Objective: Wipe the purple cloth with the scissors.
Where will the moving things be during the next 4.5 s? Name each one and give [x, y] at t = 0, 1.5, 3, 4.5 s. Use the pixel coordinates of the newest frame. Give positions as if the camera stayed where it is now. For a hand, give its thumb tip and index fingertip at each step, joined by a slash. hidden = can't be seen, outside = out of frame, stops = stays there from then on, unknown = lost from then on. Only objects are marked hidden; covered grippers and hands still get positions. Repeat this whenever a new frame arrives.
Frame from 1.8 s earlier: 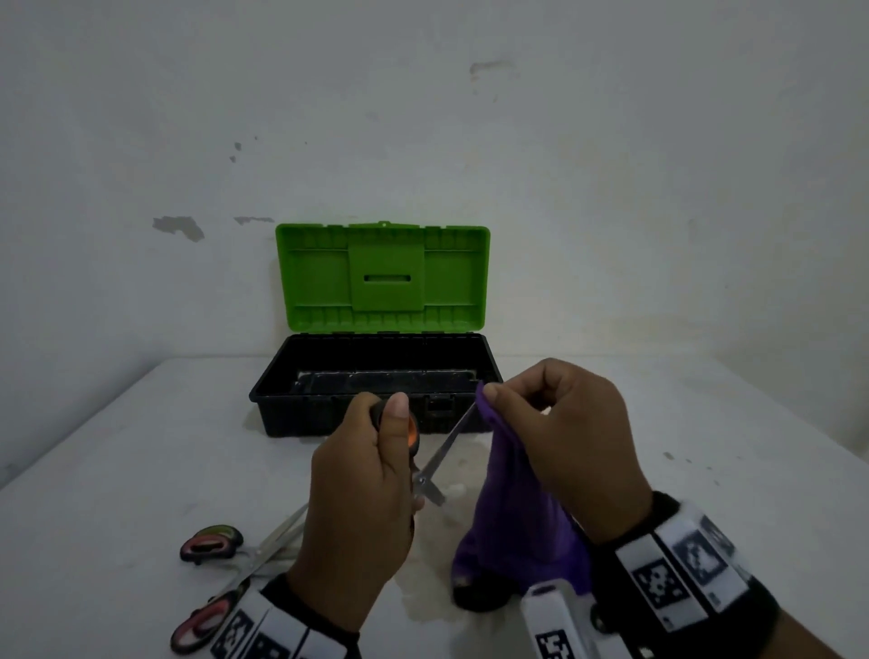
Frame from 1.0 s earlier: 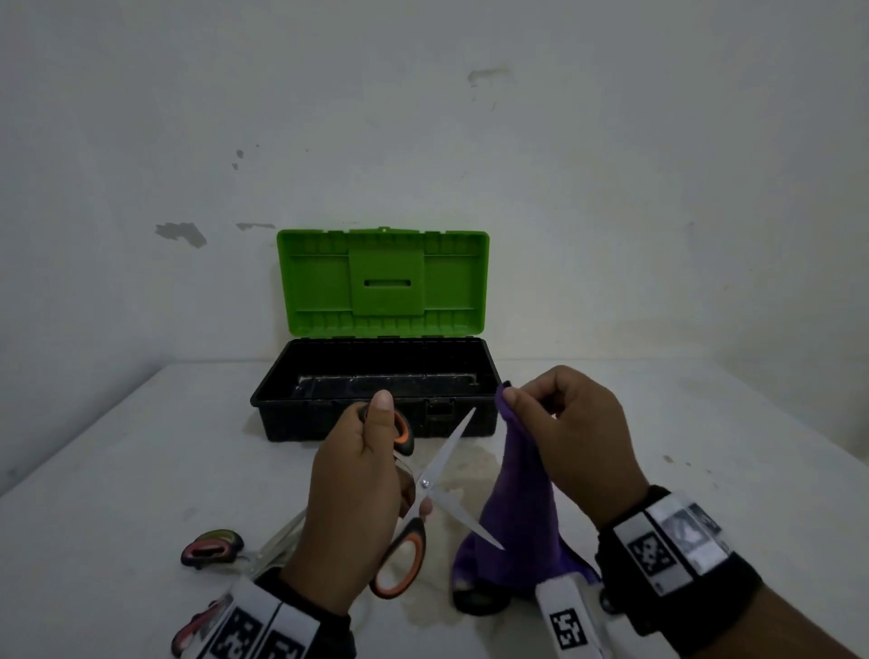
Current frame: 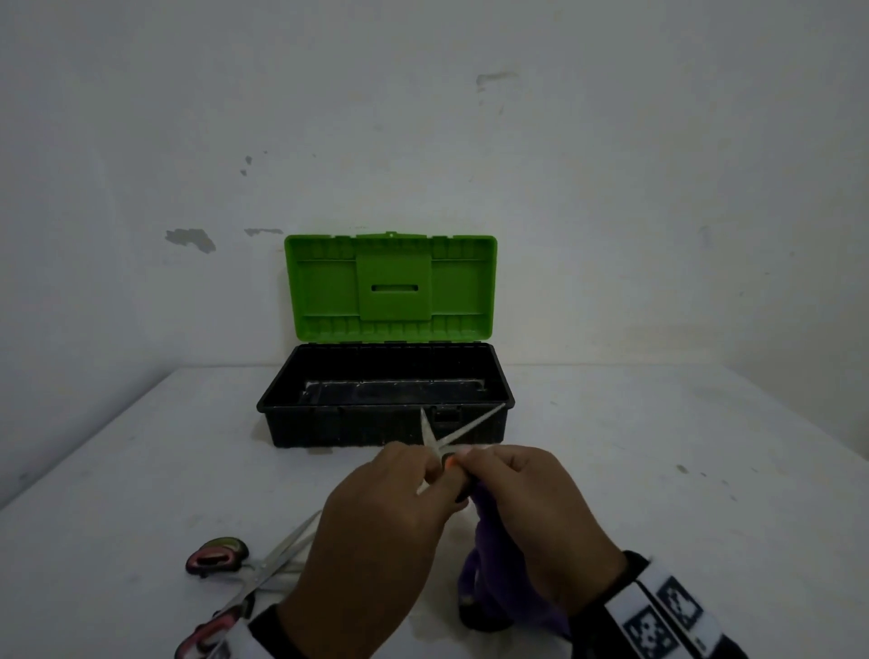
orange-and-black handled scissors: [440, 450] [425, 443] [432, 448] [420, 449]
left hand: [459, 500]/[459, 480] [438, 452]/[396, 444] [441, 453]/[395, 463] [436, 458]/[391, 457]
right hand: [458, 443]/[441, 486] [464, 458]/[475, 441] [473, 426]/[480, 439] [433, 429]/[447, 444]

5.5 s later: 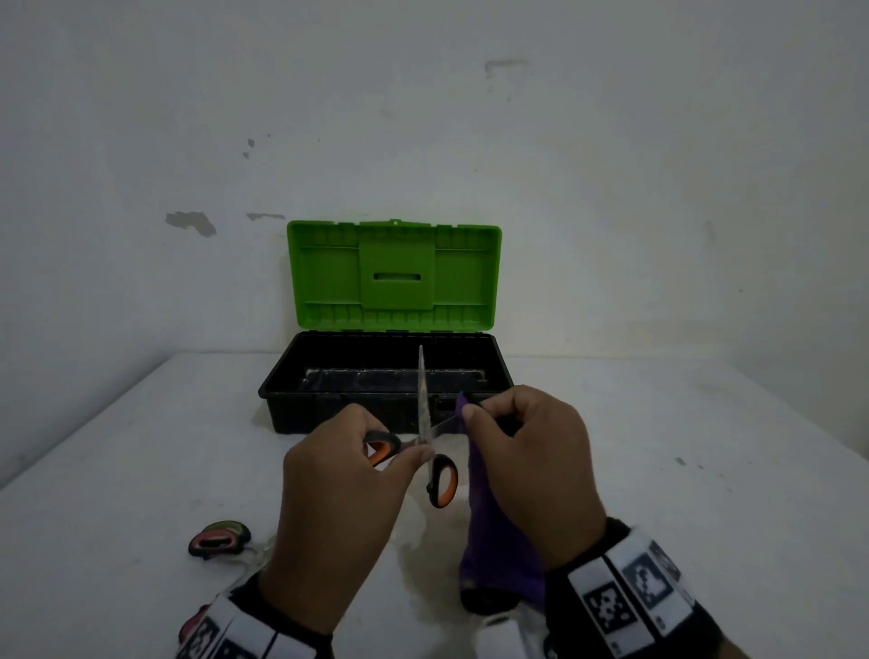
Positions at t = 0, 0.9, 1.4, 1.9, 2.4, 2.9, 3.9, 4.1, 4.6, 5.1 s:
orange-and-black handled scissors: [426, 439] [425, 425] [440, 427] [436, 430] [438, 434] [439, 448] [445, 456] [449, 467] [442, 457] [434, 451]
purple cloth: [498, 537] [517, 539] [517, 534] [520, 527] [524, 526] [527, 525] [537, 519] [543, 515] [519, 542] [513, 548]
left hand: [441, 453]/[398, 446] [435, 434]/[392, 451] [448, 438]/[398, 457] [443, 442]/[393, 459] [447, 448]/[390, 462] [448, 455]/[396, 466] [389, 411]/[420, 430] [384, 406]/[420, 429] [388, 389]/[417, 416] [380, 380]/[402, 415]
right hand: [470, 407]/[473, 424] [478, 426]/[486, 432] [486, 404]/[493, 411] [497, 397]/[503, 410] [508, 397]/[515, 412] [516, 399]/[522, 417] [516, 399]/[530, 407] [525, 389]/[534, 393] [459, 462]/[462, 449] [452, 443]/[458, 442]

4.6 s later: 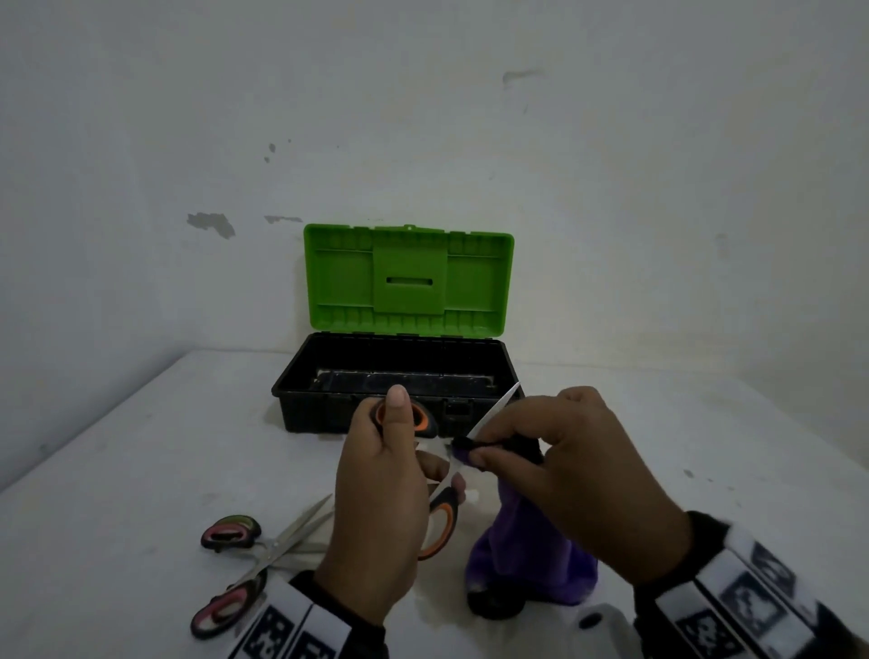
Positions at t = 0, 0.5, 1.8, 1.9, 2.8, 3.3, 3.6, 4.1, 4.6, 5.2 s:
orange-and-black handled scissors: [452, 458] [445, 452] [441, 455] [438, 452] [454, 454] [437, 452] [432, 456] [438, 458] [435, 466] [435, 474]
purple cloth: [527, 543] [521, 549] [545, 513] [541, 512] [520, 528] [539, 508] [530, 532] [522, 538] [522, 528] [527, 526]
left hand: [402, 389]/[428, 417] [395, 380]/[414, 415] [409, 398]/[411, 420] [411, 399]/[410, 420] [468, 443]/[452, 447] [426, 408]/[418, 428] [391, 403]/[408, 422] [406, 396]/[413, 421] [408, 400]/[415, 428] [413, 405]/[417, 433]
right hand: [469, 463]/[472, 450] [463, 444]/[469, 443] [541, 377]/[546, 385] [522, 391]/[531, 397] [493, 410]/[501, 423] [541, 382]/[547, 389] [500, 445]/[506, 436] [471, 432]/[484, 440] [497, 408]/[509, 413] [518, 405]/[531, 416]

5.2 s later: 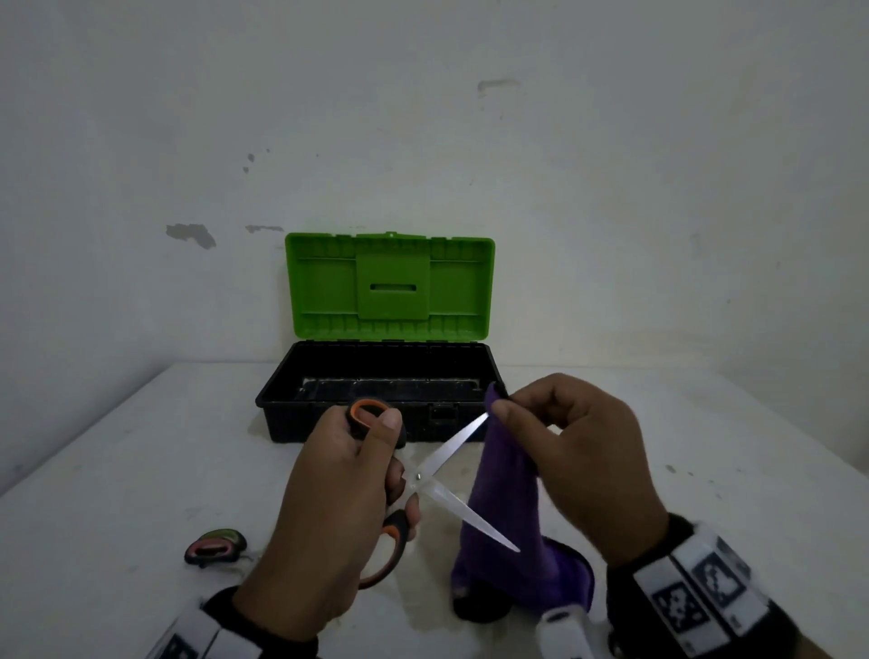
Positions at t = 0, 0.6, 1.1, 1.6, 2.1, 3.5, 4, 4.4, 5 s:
orange-and-black handled scissors: [417, 480] [433, 485] [432, 474] [429, 497] [444, 524] [444, 509] [448, 499] [415, 483] [443, 476]
purple cloth: [509, 527] [486, 567] [478, 555] [510, 527] [528, 515] [507, 551] [523, 538] [548, 513] [536, 557]
left hand: [394, 412]/[399, 439] [425, 428]/[417, 441] [418, 417]/[415, 432] [410, 432]/[409, 447] [440, 448]/[439, 464] [461, 453]/[454, 450] [455, 443]/[445, 440] [404, 428]/[403, 428] [422, 425]/[420, 430]
right hand: [498, 408]/[510, 418] [438, 450]/[445, 459] [435, 452]/[444, 465] [486, 428]/[497, 448] [491, 401]/[502, 406] [447, 513]/[466, 514] [477, 496]/[503, 506] [552, 442]/[565, 472] [515, 440]/[506, 490]

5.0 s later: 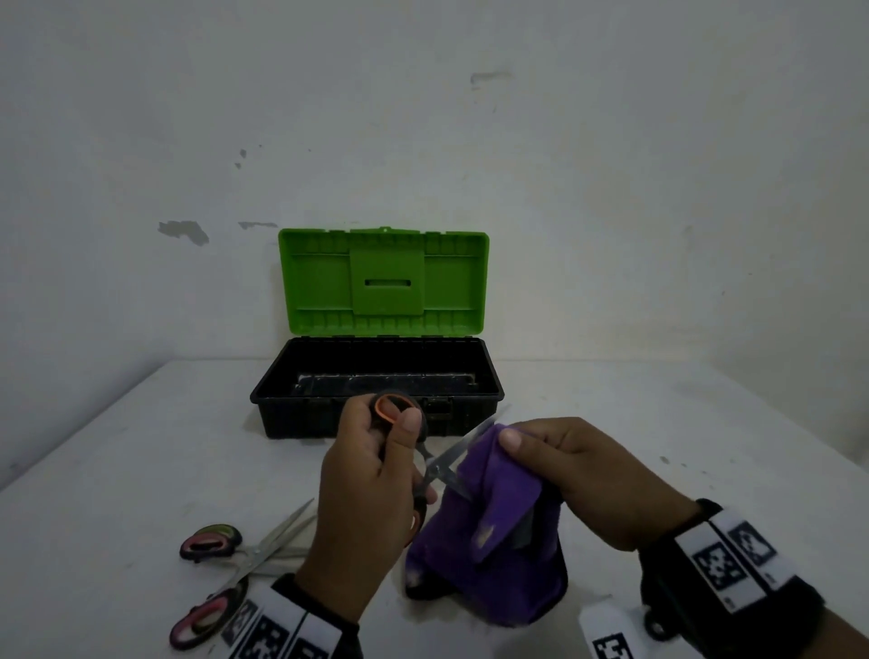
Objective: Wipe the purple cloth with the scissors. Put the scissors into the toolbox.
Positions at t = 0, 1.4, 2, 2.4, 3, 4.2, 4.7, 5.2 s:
orange-and-black handled scissors: [433, 467] [423, 462] [367, 418] [382, 410] [419, 406] hidden hidden hidden
purple cloth: [497, 530] [465, 539] [533, 556] [535, 527] stops
left hand: [411, 417]/[411, 422] [390, 412]/[393, 425] [304, 391]/[327, 399] [325, 408]/[345, 405] [383, 436]/[392, 446] unknown
right hand: [504, 431]/[496, 480] [448, 473]/[458, 500] [511, 491]/[533, 495] [480, 446]/[485, 434] [446, 442]/[435, 469] unknown

